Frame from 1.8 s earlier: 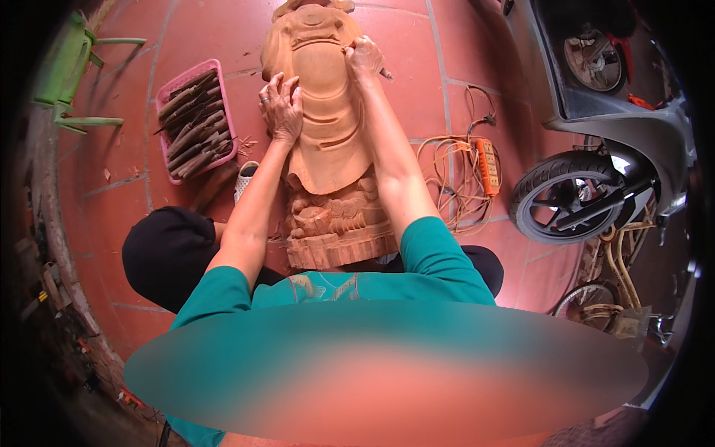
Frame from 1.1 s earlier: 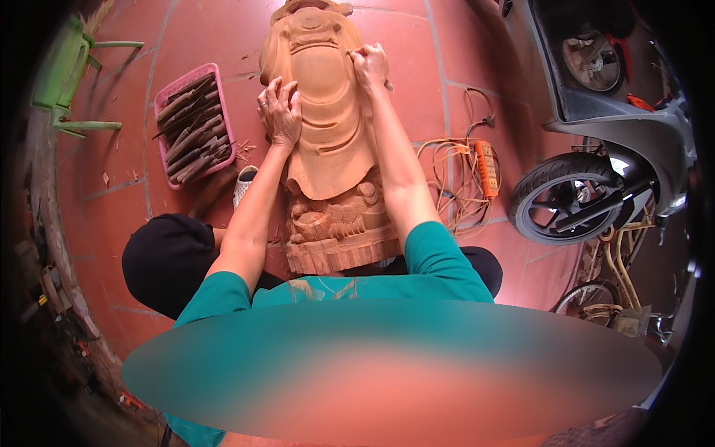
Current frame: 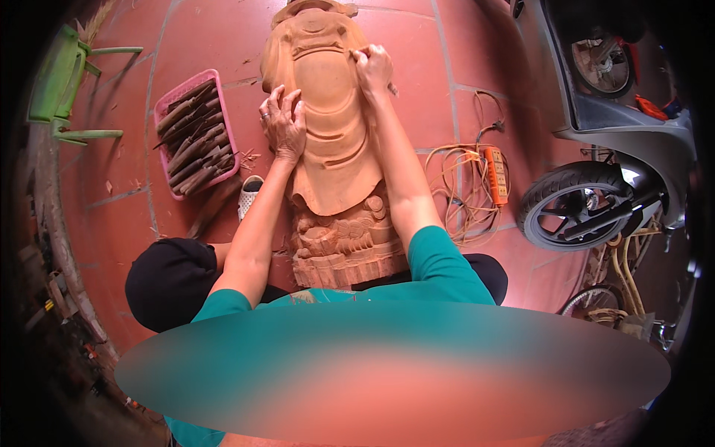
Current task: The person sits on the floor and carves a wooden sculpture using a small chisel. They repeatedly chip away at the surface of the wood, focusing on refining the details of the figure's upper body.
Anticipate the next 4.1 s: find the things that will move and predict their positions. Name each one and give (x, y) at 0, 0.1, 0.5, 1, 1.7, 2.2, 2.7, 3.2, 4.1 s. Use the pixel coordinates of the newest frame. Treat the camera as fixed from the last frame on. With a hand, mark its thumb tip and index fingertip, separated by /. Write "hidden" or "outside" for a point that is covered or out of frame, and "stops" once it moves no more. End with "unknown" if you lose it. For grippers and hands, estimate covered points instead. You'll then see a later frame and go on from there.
small carving chisel: (373, 70) (371, 59) (380, 75) (379, 71) (379, 67) (381, 70) (363, 72) (357, 70) (344, 36)
right hand: (355, 50)/(360, 52) (350, 40)/(358, 40) (356, 59)/(364, 58) (360, 49)/(366, 51) (360, 47)/(364, 48) (360, 53)/(365, 54) (351, 66)/(350, 61) (336, 56)/(340, 55) (317, 28)/(326, 27)

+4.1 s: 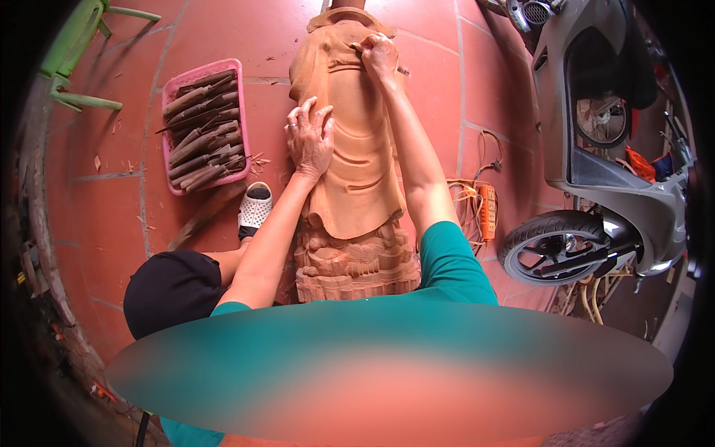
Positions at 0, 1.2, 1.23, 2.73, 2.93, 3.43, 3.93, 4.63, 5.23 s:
small carving chisel: (379, 58) (375, 56) (374, 54) (406, 63) (396, 71) (392, 49) (394, 60) (377, 62) (367, 53)
right hand: (355, 43)/(363, 44) (353, 45)/(354, 45) (354, 44)/(354, 45) (388, 45)/(391, 49) (376, 53)/(381, 55) (372, 35)/(379, 36) (374, 47)/(375, 45) (359, 51)/(355, 51) (351, 39)/(349, 37)

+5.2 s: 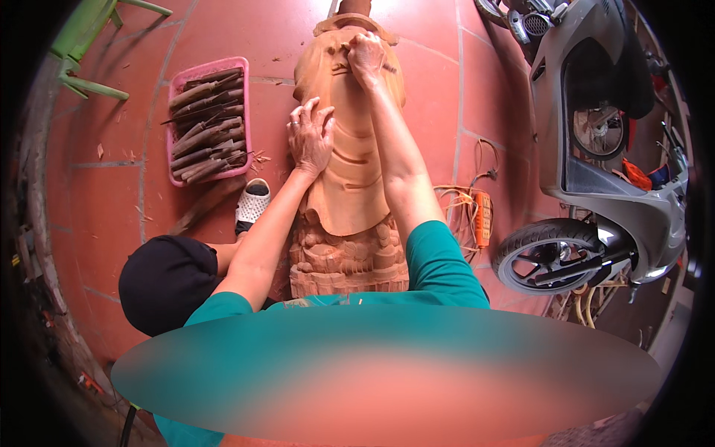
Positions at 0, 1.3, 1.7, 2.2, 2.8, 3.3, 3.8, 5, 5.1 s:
small carving chisel: (368, 57) (358, 64) (361, 52) (361, 51) (366, 59) (375, 69) (375, 70) (375, 100) (374, 87)
right hand: (353, 43)/(351, 41) (340, 54)/(343, 52) (341, 38)/(345, 38) (345, 38)/(348, 36) (350, 46)/(347, 46) (359, 57)/(357, 56) (360, 60)/(356, 60) (363, 87)/(365, 88) (360, 70)/(361, 70)

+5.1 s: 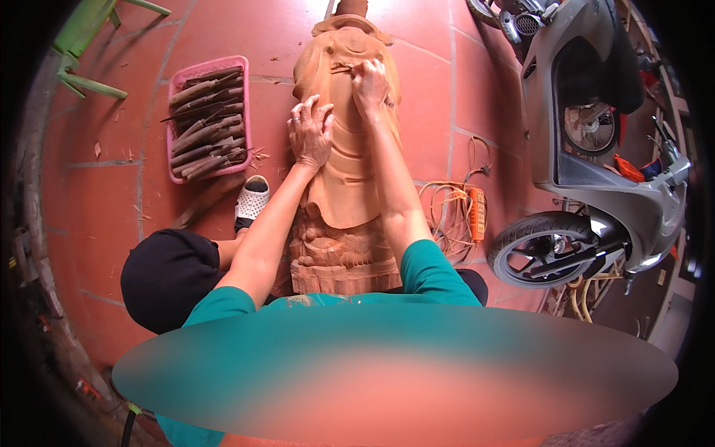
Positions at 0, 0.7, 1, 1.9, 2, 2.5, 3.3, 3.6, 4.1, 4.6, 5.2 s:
small carving chisel: (371, 85) (392, 85) (378, 83) (397, 123) (398, 124) (391, 117) (397, 114) (402, 117) (404, 119) (399, 113) (414, 146)
thin metal carving tool: hidden hidden hidden hidden hidden hidden hidden (216, 157) (230, 150) (225, 148) (137, 136)
left hand: (329, 117)/(329, 106) (329, 117)/(329, 105) (328, 116)/(327, 106) (327, 115)/(327, 105) (328, 115)/(327, 105) (304, 107)/(307, 96) (214, 152)/(213, 151) (224, 156)/(220, 152) (232, 151)/(230, 151) (230, 150)/(230, 145) (144, 126)/(150, 113)
right hand: (357, 68)/(358, 69) (379, 70)/(377, 70) (363, 70)/(365, 67) (391, 99)/(394, 99) (395, 107)/(399, 105) (389, 98)/(390, 99) (397, 102)/(397, 102) (400, 105)/(401, 104) (399, 105)/(401, 104) (396, 103)/(397, 101) (409, 140)/(410, 133)

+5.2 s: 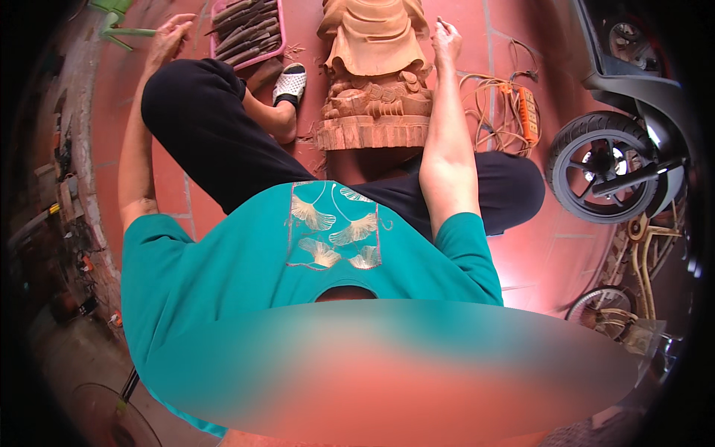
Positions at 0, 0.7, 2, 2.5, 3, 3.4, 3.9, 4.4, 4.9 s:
small carving chisel: (444, 31) (423, 27) (412, 28) stops
carved wooden statue: (374, 31) (369, 22) (368, 47) stops
thin metal carving tool: (182, 31) (312, 77) (327, 88) (328, 87) (330, 79) (337, 83) stops
left hand: (188, 22)/(194, 15) (316, 80)/(320, 77) (324, 88)/(330, 91) (326, 85)/(328, 83) (328, 83)/(330, 80) (338, 82)/(339, 83) (326, 86)/(331, 82) (339, 80)/(340, 81) (336, 85)/(338, 85)
right hand: (437, 24)/(438, 21) (414, 10)/(418, 7) (402, 14)/(407, 14) stops

